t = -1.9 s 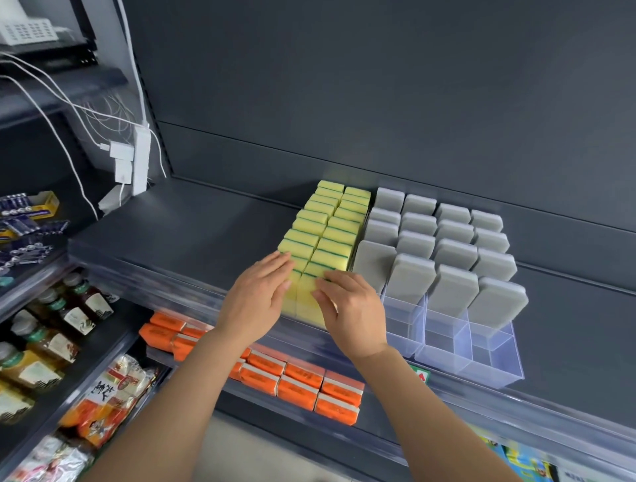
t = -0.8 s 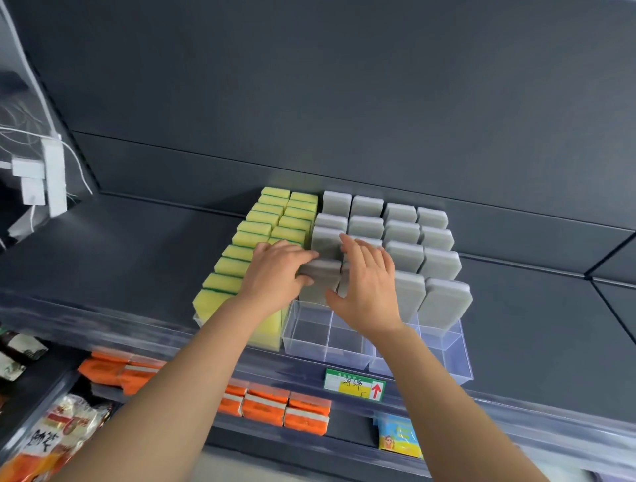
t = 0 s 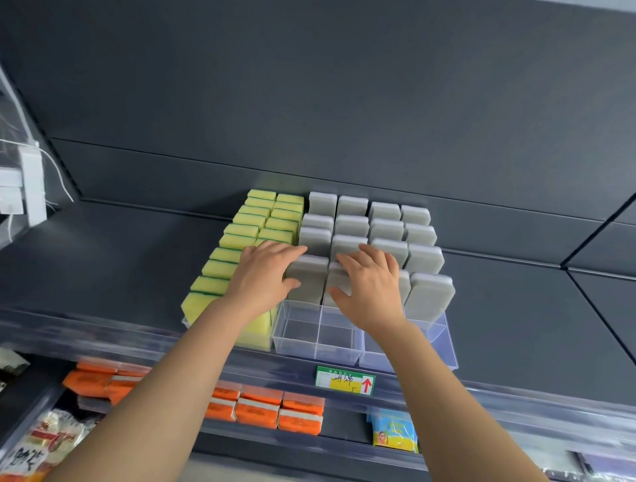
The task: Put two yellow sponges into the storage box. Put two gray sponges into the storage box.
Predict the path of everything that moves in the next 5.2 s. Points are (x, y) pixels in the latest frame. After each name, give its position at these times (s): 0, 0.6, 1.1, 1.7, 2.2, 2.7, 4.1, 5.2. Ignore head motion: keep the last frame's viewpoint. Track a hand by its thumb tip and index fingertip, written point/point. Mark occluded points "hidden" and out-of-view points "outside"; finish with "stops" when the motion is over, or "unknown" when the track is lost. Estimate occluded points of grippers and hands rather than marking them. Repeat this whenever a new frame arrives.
left hand: (301, 276)/(306, 240) (345, 310)/(353, 280) (488, 401)/(516, 391) outside outside outside outside outside
right hand: (333, 286)/(341, 256) (406, 325)/(422, 295) (587, 433)/(615, 404) outside outside outside outside outside

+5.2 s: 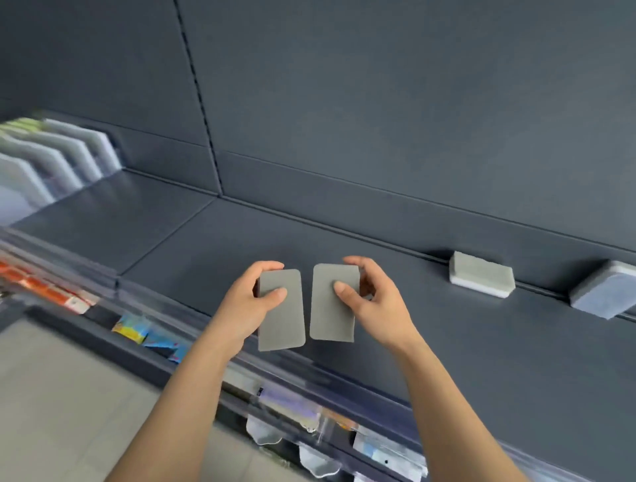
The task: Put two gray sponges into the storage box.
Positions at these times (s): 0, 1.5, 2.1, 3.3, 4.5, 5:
gray sponge: (281, 310) outside outside outside outside outside
gray sponge: (334, 302) outside outside outside outside outside
left hand: (284, 290)/(285, 268) outside outside outside outside outside
right hand: (337, 286)/(342, 267) outside outside outside outside (20, 219)/(34, 199)

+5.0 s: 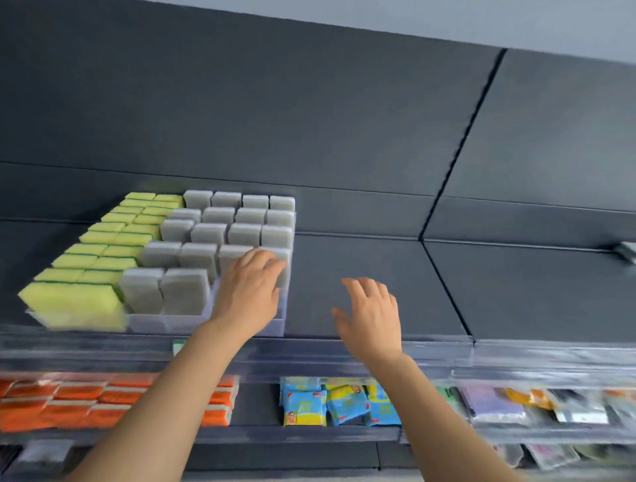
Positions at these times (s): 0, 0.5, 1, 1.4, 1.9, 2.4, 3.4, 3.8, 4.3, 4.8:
gray sponge: (627, 251) (627, 251) (627, 251) (627, 251) (627, 251) (635, 255) (632, 263) (591, 300) (548, 370) (433, 369)
gray sponge: hidden outside outside outside outside outside outside (629, 278) (583, 330) (462, 325)
left hand: (268, 296)/(278, 271) (436, 335)/(444, 316) (554, 320)/(562, 308) (615, 287)/(623, 275) outside outside/(623, 243) outside/(632, 242) (602, 292)/(596, 277) (554, 363)/(555, 343) (432, 363)/(425, 338)
right hand: (338, 319)/(346, 291) (519, 359)/(525, 337) (628, 356)/outside outside outside outside outside (632, 270)/(628, 247) (583, 321)/(581, 293) (464, 317)/(458, 290)

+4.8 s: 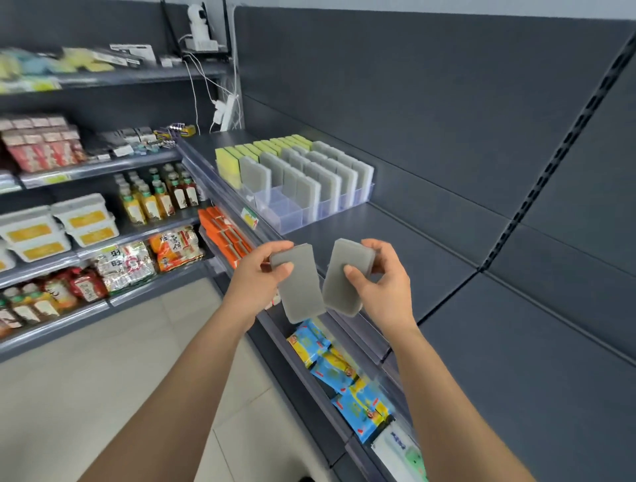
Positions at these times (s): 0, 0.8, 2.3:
gray sponge: (299, 283) (255, 171) (276, 194)
gray sponge: (347, 277) (291, 185) (287, 204)
left hand: (288, 263)/(293, 242) (250, 166)/(255, 149) (268, 188)/(281, 181)
right hand: (349, 269)/(360, 246) (293, 185)/(306, 175) (289, 209)/(293, 193)

